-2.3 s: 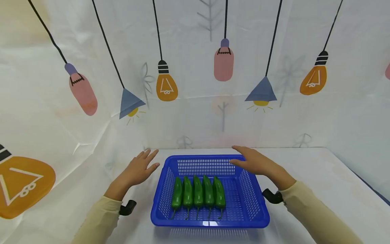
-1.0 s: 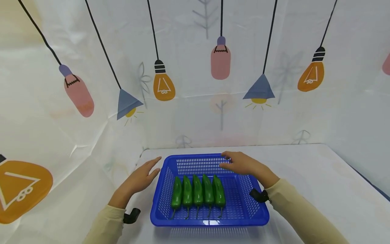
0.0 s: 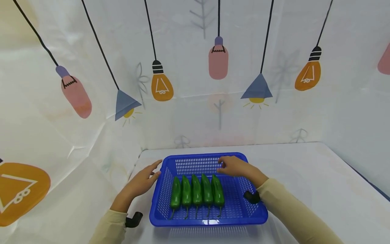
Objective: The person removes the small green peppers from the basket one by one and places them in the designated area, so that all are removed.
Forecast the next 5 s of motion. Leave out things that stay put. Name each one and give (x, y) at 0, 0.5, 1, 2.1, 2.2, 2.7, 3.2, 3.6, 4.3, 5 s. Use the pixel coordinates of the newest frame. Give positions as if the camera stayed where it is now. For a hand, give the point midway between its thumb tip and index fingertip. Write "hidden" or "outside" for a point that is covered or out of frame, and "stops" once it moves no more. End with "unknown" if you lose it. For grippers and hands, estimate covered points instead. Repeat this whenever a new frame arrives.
small green pepper: (218, 191) (218, 191) (218, 191) (218, 191) (218, 191) (218, 191) (218, 191) (218, 191) (218, 188) (220, 182)
right hand: (218, 170) (217, 174) (216, 176) (218, 181) (218, 181) (218, 184) (218, 184) (217, 182) (217, 180) (218, 175)

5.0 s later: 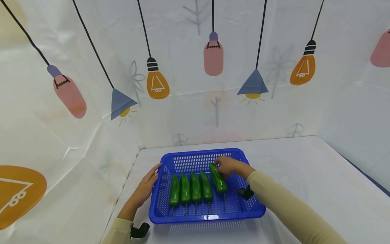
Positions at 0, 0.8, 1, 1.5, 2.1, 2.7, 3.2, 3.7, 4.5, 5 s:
small green pepper: (218, 178) (221, 170) (224, 169) (226, 166) (238, 166) (250, 167) (257, 168) (262, 169) (264, 179) (263, 184)
right hand: (216, 172) (219, 162) (222, 159) (225, 156) (237, 155) (250, 157) (258, 159) (263, 159) (266, 171) (266, 176)

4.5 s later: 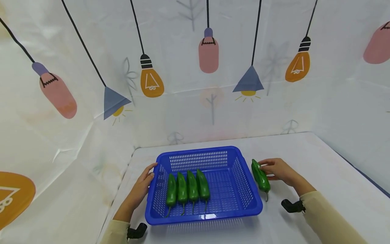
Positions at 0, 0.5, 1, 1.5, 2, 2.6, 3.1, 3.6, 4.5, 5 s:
right hand: (262, 168) (262, 173) (263, 174) (263, 171) (259, 161) (254, 151) (248, 145) (240, 141) (219, 141) (211, 145)

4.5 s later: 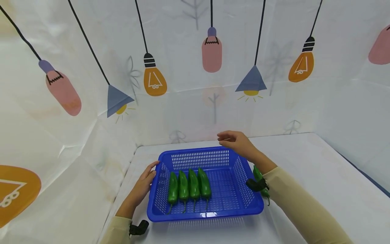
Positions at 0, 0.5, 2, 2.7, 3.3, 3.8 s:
right hand: (220, 140) (213, 145) (204, 173) (202, 176) (202, 176) (202, 172)

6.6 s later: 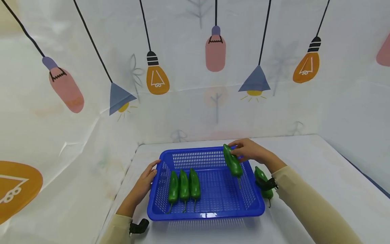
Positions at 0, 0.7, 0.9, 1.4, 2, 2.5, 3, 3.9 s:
small green pepper: (233, 161) (241, 160) (244, 160) (249, 161) (255, 163) (261, 167) (266, 171) (271, 176)
right hand: (231, 151) (239, 149) (241, 149) (247, 150) (254, 152) (260, 156) (266, 160) (272, 166)

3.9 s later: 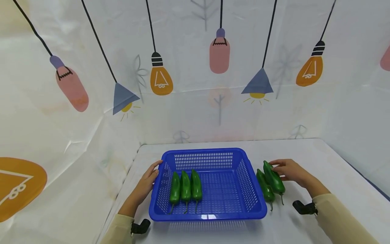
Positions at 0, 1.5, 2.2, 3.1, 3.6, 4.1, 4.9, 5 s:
right hand: (274, 168) (277, 176) (279, 172) (267, 161) (260, 157) (254, 152) (245, 146) (243, 145)

